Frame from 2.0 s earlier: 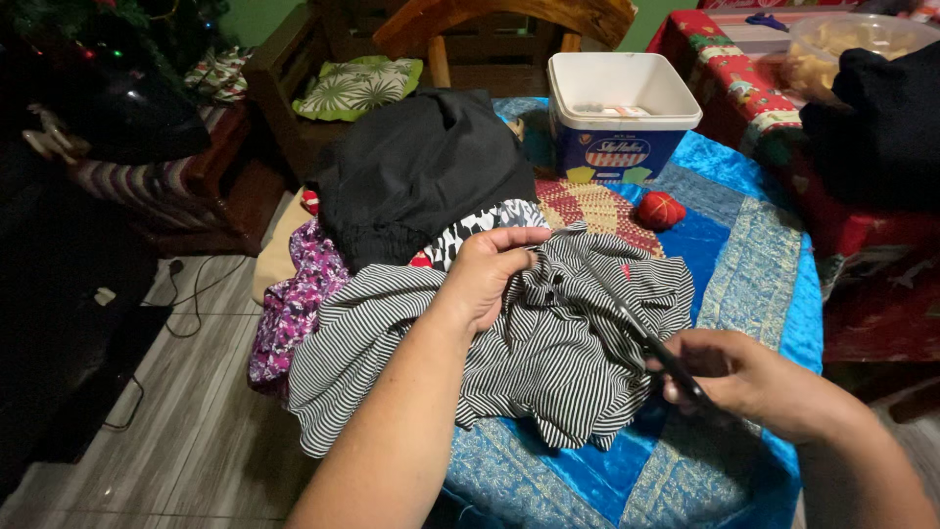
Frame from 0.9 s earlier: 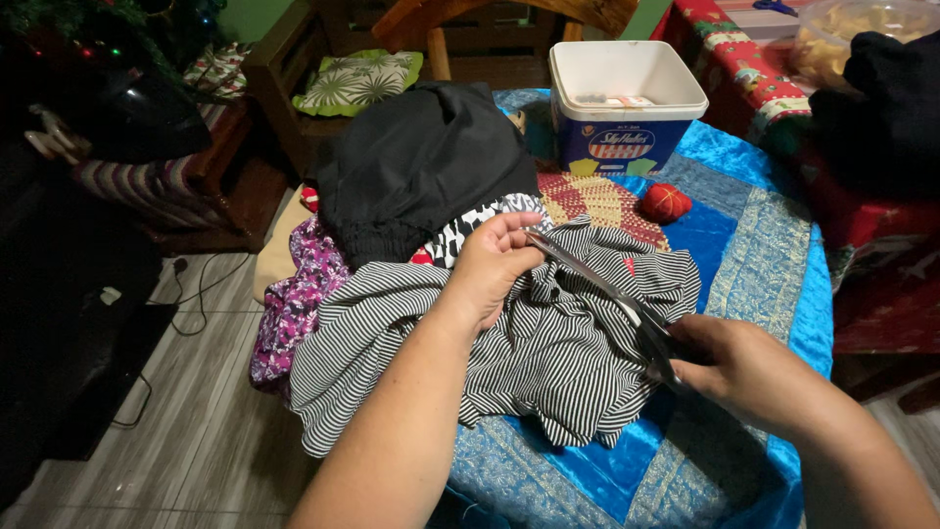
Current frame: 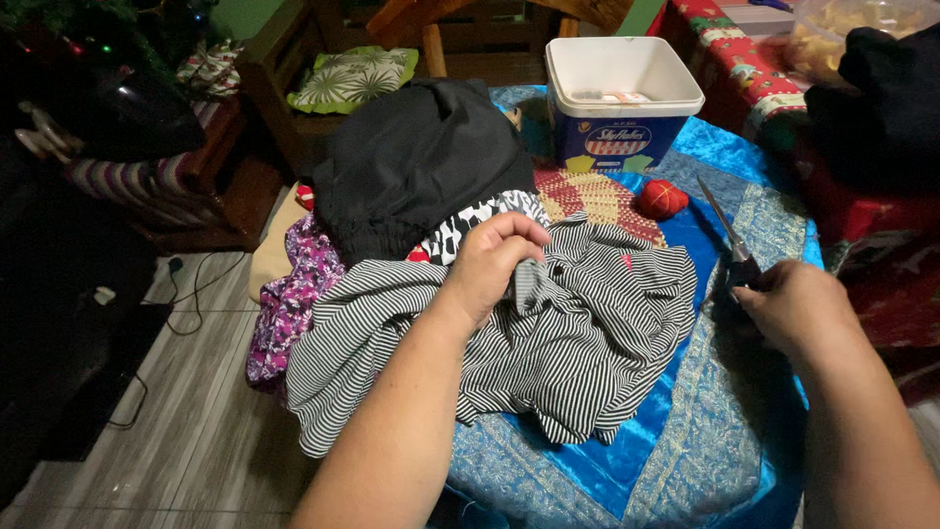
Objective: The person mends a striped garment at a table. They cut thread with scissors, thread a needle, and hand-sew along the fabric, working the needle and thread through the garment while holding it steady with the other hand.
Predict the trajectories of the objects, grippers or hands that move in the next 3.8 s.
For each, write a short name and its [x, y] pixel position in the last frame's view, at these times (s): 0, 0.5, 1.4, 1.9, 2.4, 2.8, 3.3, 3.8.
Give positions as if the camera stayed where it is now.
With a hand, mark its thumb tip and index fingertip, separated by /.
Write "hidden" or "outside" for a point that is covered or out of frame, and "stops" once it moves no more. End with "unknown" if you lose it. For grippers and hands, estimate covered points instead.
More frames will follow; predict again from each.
black and white striped shirt: [507, 341] [508, 341] [476, 319] [507, 322] [513, 325] stops
left hand: [536, 248]/[547, 240] [542, 246]/[541, 237] [598, 302]/[633, 294] [592, 213]/[584, 194] [567, 215]/[575, 218] [550, 202]/[556, 203] [574, 219]/[568, 218] [582, 227]/[564, 226]
right hand: [741, 297]/[759, 299] [649, 268]/[655, 254] [583, 228]/[589, 231] [584, 229]/[590, 223] [591, 216]/[591, 212] [571, 240]/[569, 230] [584, 215]/[589, 223] [586, 214]/[590, 217]

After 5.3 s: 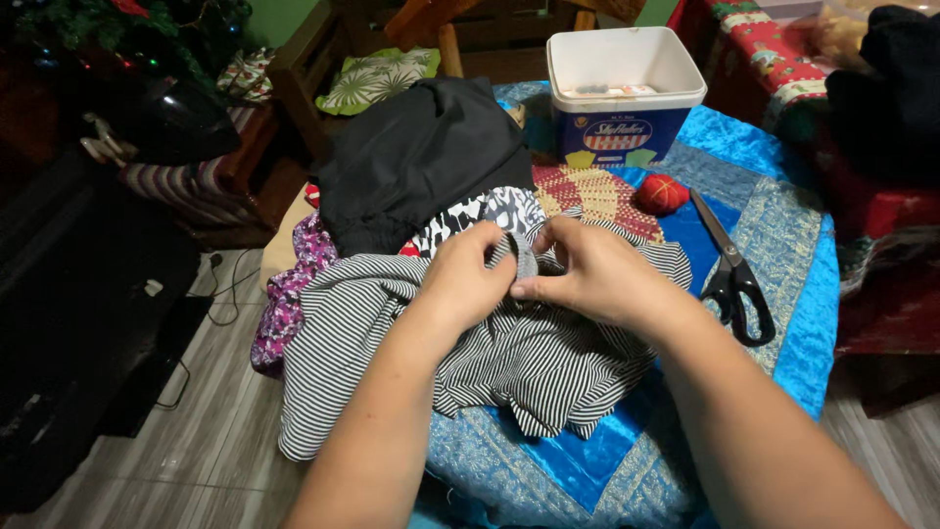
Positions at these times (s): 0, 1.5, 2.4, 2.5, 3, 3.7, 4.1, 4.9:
black and white striped shirt: [485, 338] [485, 334] [528, 308] [519, 314] [527, 303] [504, 314] [508, 318] [501, 324]
left hand: [515, 258]/[502, 254] [522, 245]/[515, 264] [526, 222]/[521, 220] [529, 224]/[526, 224] [458, 252]/[470, 251] [366, 219]/[359, 178] [566, 223]/[580, 217] [554, 224]/[569, 214]
right hand: [525, 297]/[552, 254] [566, 227]/[571, 236] [638, 190]/[644, 195] [643, 186]/[649, 193] [662, 187]/[660, 188] [640, 200]/[641, 204] [638, 204]/[642, 212] [572, 237]/[571, 231]

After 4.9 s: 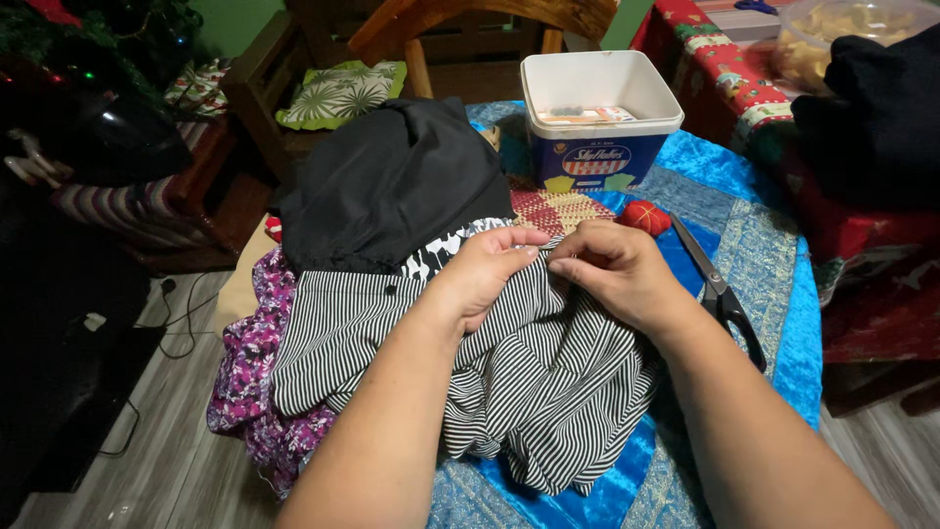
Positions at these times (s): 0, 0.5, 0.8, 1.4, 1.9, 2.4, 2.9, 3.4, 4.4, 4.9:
black-handled scissors: [717, 285] [717, 285] [717, 285] [717, 285] [717, 285] [717, 285] [717, 285] [709, 299] [659, 324] [643, 314]
left hand: [537, 253]/[551, 242] [542, 253]/[554, 243] [542, 256]/[554, 244] [547, 263]/[564, 245] [556, 280]/[560, 274] [549, 263]/[548, 266] [546, 249]/[545, 257] [536, 242]/[535, 242] [529, 230]/[536, 233] [532, 231]/[541, 237]
right hand: [558, 268]/[556, 263] [615, 221]/[613, 211] [555, 272]/[554, 266] [621, 224]/[610, 221] [688, 219]/[682, 213] [672, 204]/[662, 199] [738, 272]/[747, 266] [697, 344]/[749, 343] [725, 406]/[750, 375] [720, 393]/[738, 360]

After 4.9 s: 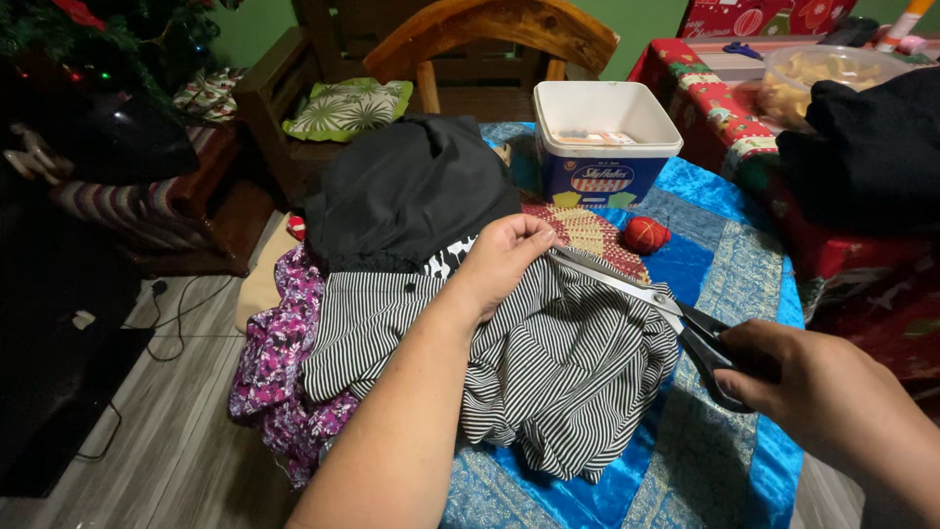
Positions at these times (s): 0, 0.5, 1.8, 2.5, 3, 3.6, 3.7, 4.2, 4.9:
black-handled scissors: [661, 301] [657, 304] [641, 303] [649, 307] [650, 312] [649, 324] [649, 323] [604, 354] [597, 342]
left hand: [551, 235]/[558, 241] [552, 240]/[558, 247] [534, 255]/[538, 240] [543, 263]/[551, 250] [548, 277]/[552, 273] [540, 238]/[543, 241] [539, 238]/[543, 239] [527, 228]/[533, 230] [533, 232]/[532, 234]
right hand: [722, 384]/[736, 356] [724, 381]/[732, 355] [669, 380]/[690, 344] [676, 375]/[682, 353] [678, 379]/[678, 370] [689, 406]/[696, 381] [692, 406]/[698, 382] [679, 392]/[637, 417] [660, 377]/[620, 402]

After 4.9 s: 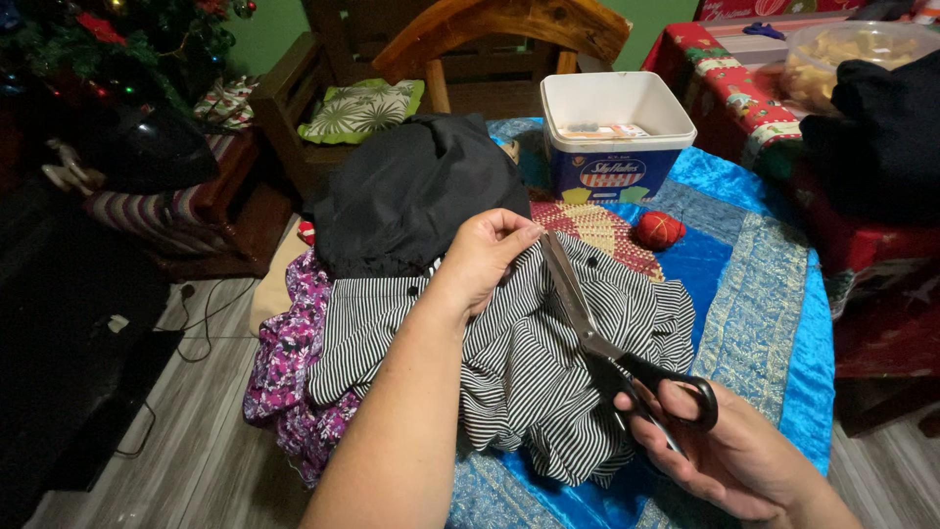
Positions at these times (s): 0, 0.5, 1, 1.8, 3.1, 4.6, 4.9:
black-handled scissors: [598, 345] [600, 335] [769, 296] [754, 287] stops
left hand: [537, 229]/[536, 230] [540, 234]/[541, 236] [552, 262]/[560, 228] [562, 272]/[565, 254] [556, 260]/[567, 247] [557, 231]/[558, 231] [573, 250]/[571, 241]
right hand: [670, 378]/[628, 404] [655, 388]/[626, 402] [774, 334]/[812, 317] [576, 269]/[580, 269] [601, 257]/[607, 234] [597, 249]/[604, 240] [594, 252]/[604, 241]

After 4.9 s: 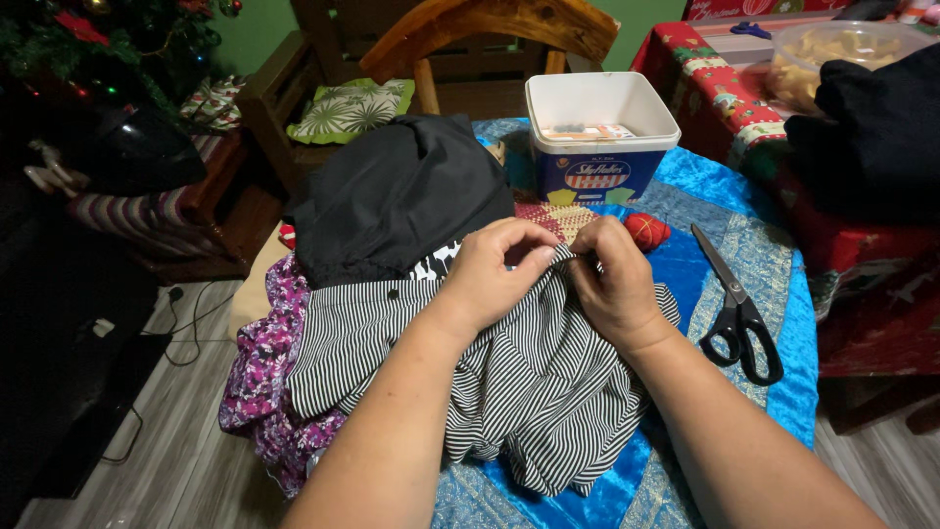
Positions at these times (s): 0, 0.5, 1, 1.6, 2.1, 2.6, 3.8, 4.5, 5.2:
black and white striped shirt: [483, 367] [484, 369] [483, 369] [489, 360] [508, 359] stops
blue and white SkyFlakes tub: [599, 140] [599, 140] [599, 140] [582, 133] [582, 126] [584, 137] stops
small clear bag of buttons: hidden hidden hidden hidden hidden hidden [577, 184] [553, 225] [569, 232]
left hand: [550, 256]/[548, 247] [540, 245]/[532, 241] [543, 269]/[543, 259] [544, 278]/[534, 289] [541, 253]/[534, 251] [532, 197]/[520, 181] [528, 178]/[525, 173] [536, 233]/[540, 230] [556, 242]/[558, 240]
right hand: [573, 258]/[582, 247] [569, 267]/[576, 253] [562, 269]/[565, 270] [603, 175]/[610, 122] [603, 171]/[599, 158] [590, 226]/[592, 216] [597, 191]/[598, 189] [604, 211]/[590, 221] [591, 229]/[593, 233]

